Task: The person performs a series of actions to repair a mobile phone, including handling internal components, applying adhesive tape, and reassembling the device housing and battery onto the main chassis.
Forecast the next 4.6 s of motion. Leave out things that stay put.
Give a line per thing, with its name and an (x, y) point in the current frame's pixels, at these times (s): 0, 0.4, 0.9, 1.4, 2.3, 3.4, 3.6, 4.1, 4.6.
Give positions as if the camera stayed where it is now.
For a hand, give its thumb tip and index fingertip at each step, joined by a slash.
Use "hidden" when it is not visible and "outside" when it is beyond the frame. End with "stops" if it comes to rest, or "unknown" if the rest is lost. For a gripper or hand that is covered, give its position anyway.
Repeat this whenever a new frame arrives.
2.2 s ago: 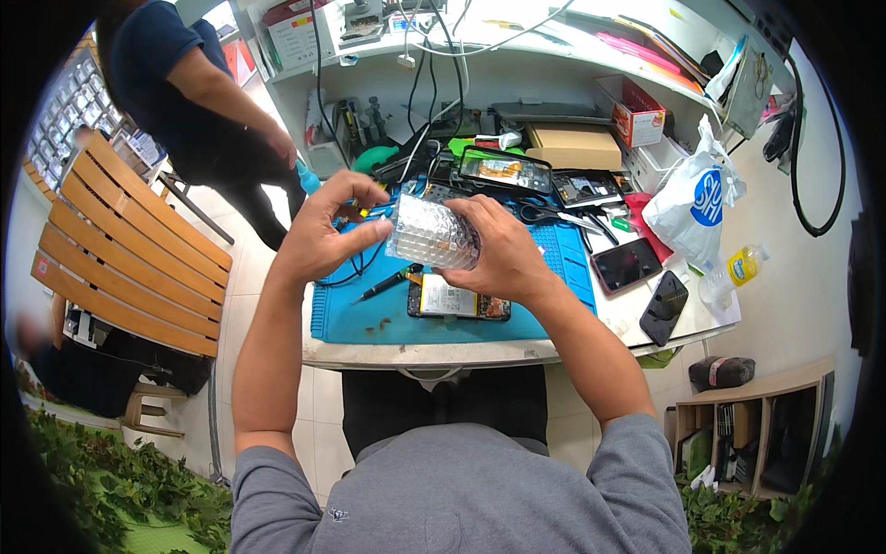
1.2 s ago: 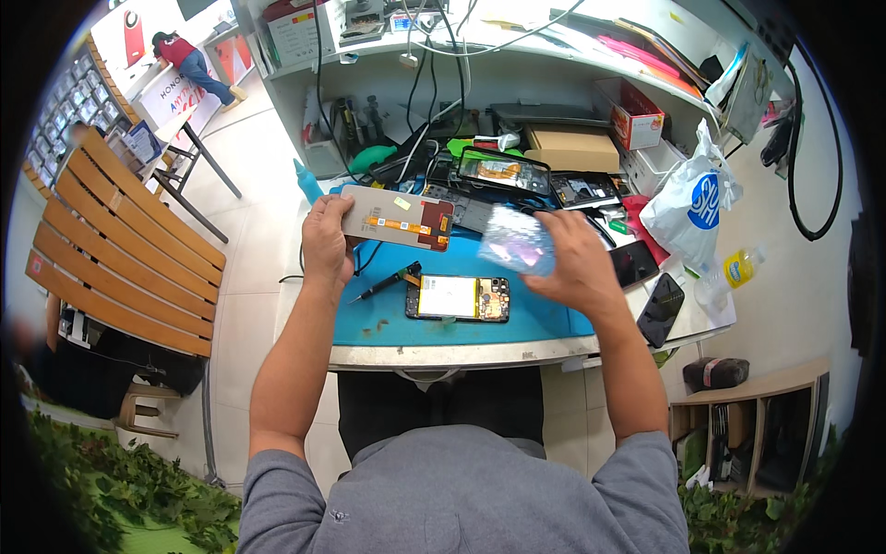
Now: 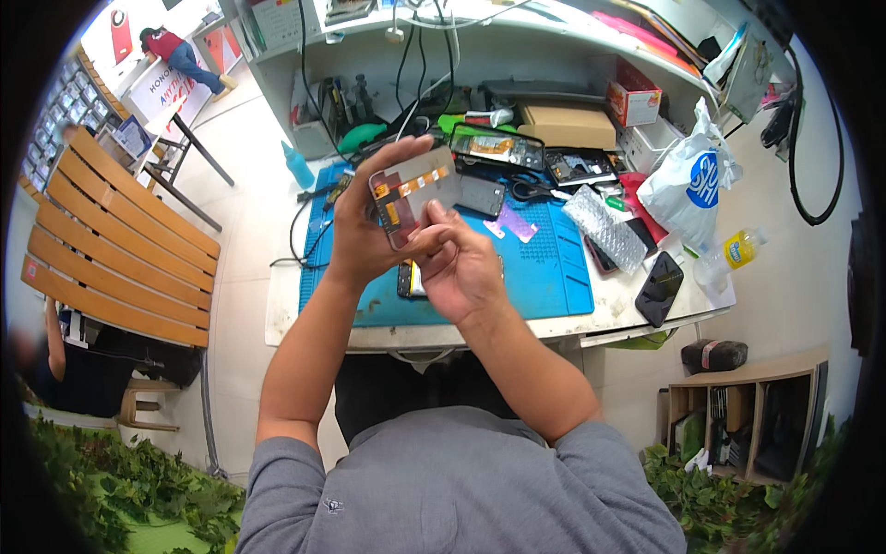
replacement phone screen with flex cable: (418, 195) (392, 215) (381, 243) (416, 268) (422, 270) (429, 270) stops
left hand: (451, 239)/(410, 141) (418, 256)/(405, 163) (398, 280)/(436, 191) (384, 290)/(445, 270) (391, 289)/(449, 276) (400, 288)/(455, 273) (401, 288)/(455, 273) (403, 289)/(461, 272) (404, 290)/(464, 274)
right hand: (445, 205)/(431, 209) (470, 212)/(450, 210) (457, 238)/(455, 247) (463, 261)/(473, 265) (511, 276)/(478, 265) stops

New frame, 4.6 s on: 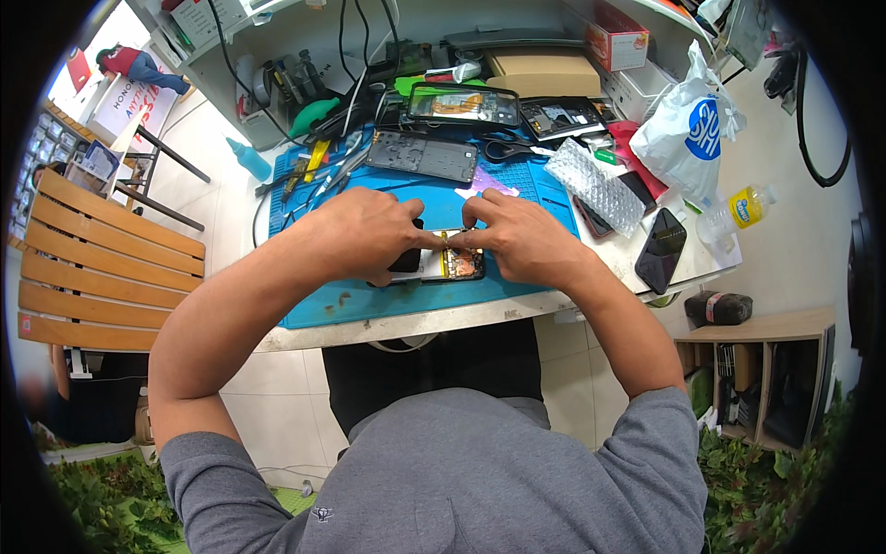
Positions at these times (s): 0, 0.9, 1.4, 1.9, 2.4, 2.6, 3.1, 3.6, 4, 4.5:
right hand: (492, 249)/(452, 246) (478, 250)/(459, 245) (507, 237)/(463, 228) (499, 251)/(460, 242) (494, 251)/(454, 248) (499, 250)/(452, 248) (499, 246)/(451, 247) (502, 239)/(464, 232) (487, 254)/(457, 248) (492, 251)/(449, 247)

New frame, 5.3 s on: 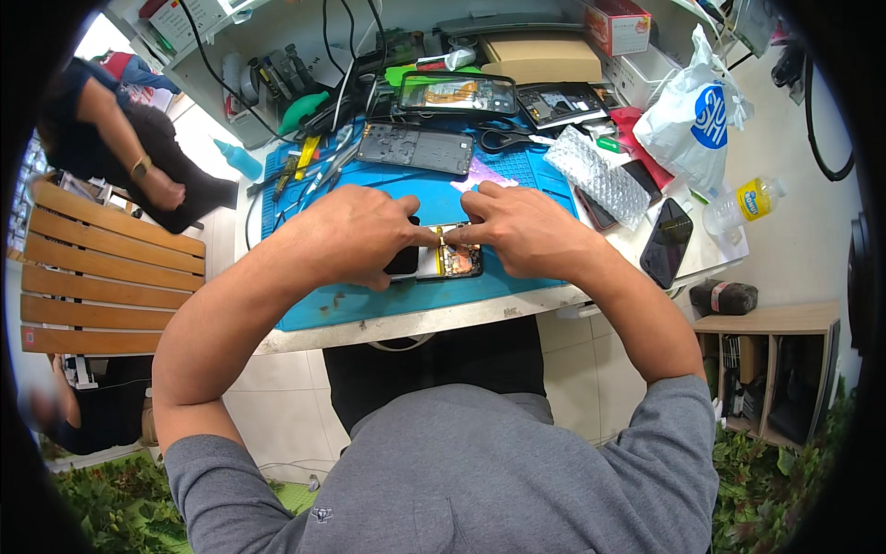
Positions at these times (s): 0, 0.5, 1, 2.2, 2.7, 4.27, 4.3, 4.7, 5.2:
left hand: (371, 277)/(432, 246) (371, 277)/(438, 242) (370, 276)/(435, 243) (369, 273)/(435, 241) (374, 276)/(436, 242) (373, 277)/(436, 244) (372, 277)/(436, 243) (371, 274)/(444, 195) (373, 277)/(445, 198)
right hand: (495, 243)/(447, 240) (491, 241)/(438, 240) (468, 254)/(462, 240) (483, 243)/(449, 240) (506, 239)/(466, 232) (511, 255)/(479, 243) (508, 255)/(476, 243) (482, 251)/(448, 239) (495, 245)/(447, 242)

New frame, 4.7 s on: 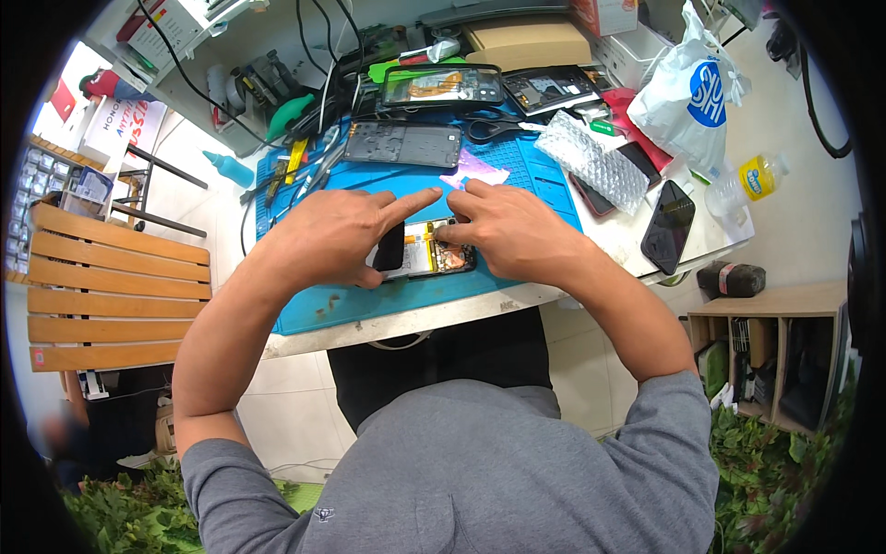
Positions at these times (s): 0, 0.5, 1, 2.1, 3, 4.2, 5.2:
replacement phone screen with flex cable: (389, 247) (392, 248) (394, 247) (400, 238) (430, 239) (415, 239) (419, 239)
open phone chassis with battery: (422, 249) (422, 249) (422, 249) (428, 251) (434, 268) (372, 256) (375, 256)
black charging cable: (242, 226) (242, 226) (242, 226) (242, 226) (242, 226) (256, 259) (215, 250)
left hand: (365, 274)/(433, 190) (368, 277)/(434, 193) (370, 275)/(432, 192) (380, 273)/(438, 163) (391, 283)/(419, 165) (256, 278)/(247, 259) (213, 262)/(222, 259)
right hand: (476, 244)/(440, 234) (489, 238)/(440, 237) (485, 235)/(442, 237) (470, 241)/(446, 219) (478, 268)/(469, 200) (449, 267)/(423, 201) (451, 267)/(428, 204)

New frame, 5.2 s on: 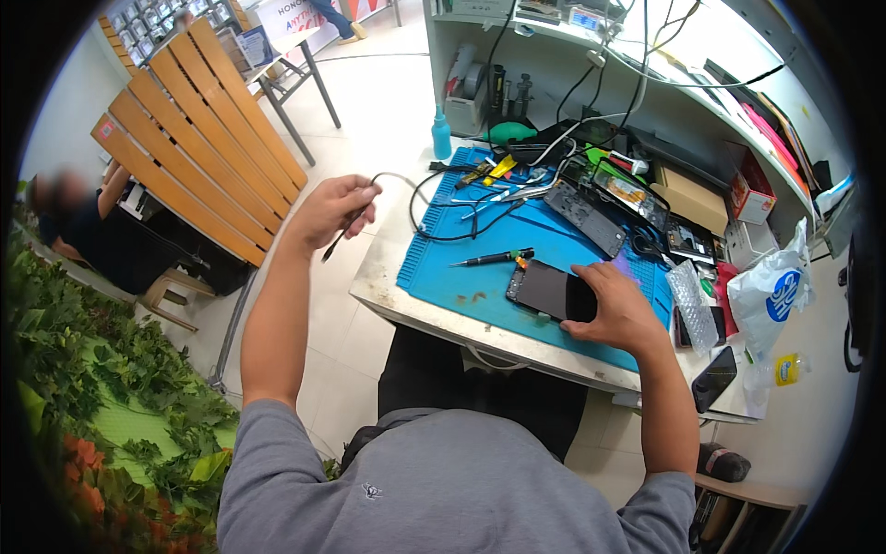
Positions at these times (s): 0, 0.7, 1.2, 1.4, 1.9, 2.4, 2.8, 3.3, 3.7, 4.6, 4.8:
black charging cable: (374, 184) (425, 210) (428, 221) (419, 237) (433, 249) (450, 255) (451, 255) (478, 269) (439, 235) stops
left hand: (373, 192)/(378, 197) (430, 200)/(433, 204) (434, 213)/(428, 208) (423, 233)/(405, 203) (456, 279)/(459, 275) (485, 275)/(485, 271) (489, 275)/(491, 270) (500, 284)/(519, 251) (519, 314)/(566, 232) (509, 307)/(546, 232) (508, 307)/(544, 235)
right hand: (569, 326)/(576, 271) (567, 323)/(573, 270) (570, 324)/(575, 271) (570, 324)/(574, 272) (570, 324)/(573, 271) (570, 324)/(574, 273) (570, 324)/(573, 273) (568, 326)/(570, 272) (583, 335)/(594, 268) (584, 336)/(607, 265) (581, 338)/(604, 272)

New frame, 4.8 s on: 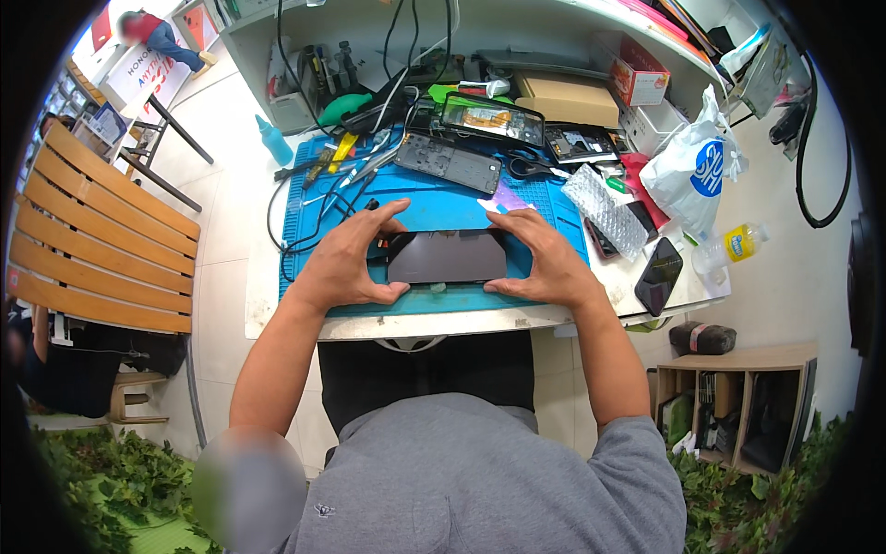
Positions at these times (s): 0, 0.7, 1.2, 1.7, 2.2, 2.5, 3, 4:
replacement phone screen with flex cable: (446, 256) (447, 259) (448, 259) (449, 258) (450, 257) (450, 257) (449, 257) (448, 230)
left hand: (400, 288)/(406, 200) (400, 286)/(403, 201) (402, 284)/(407, 213) (404, 286)/(405, 215) (401, 283)/(402, 220) (402, 282)/(405, 220) (403, 282)/(405, 216) (401, 262)/(421, 186)

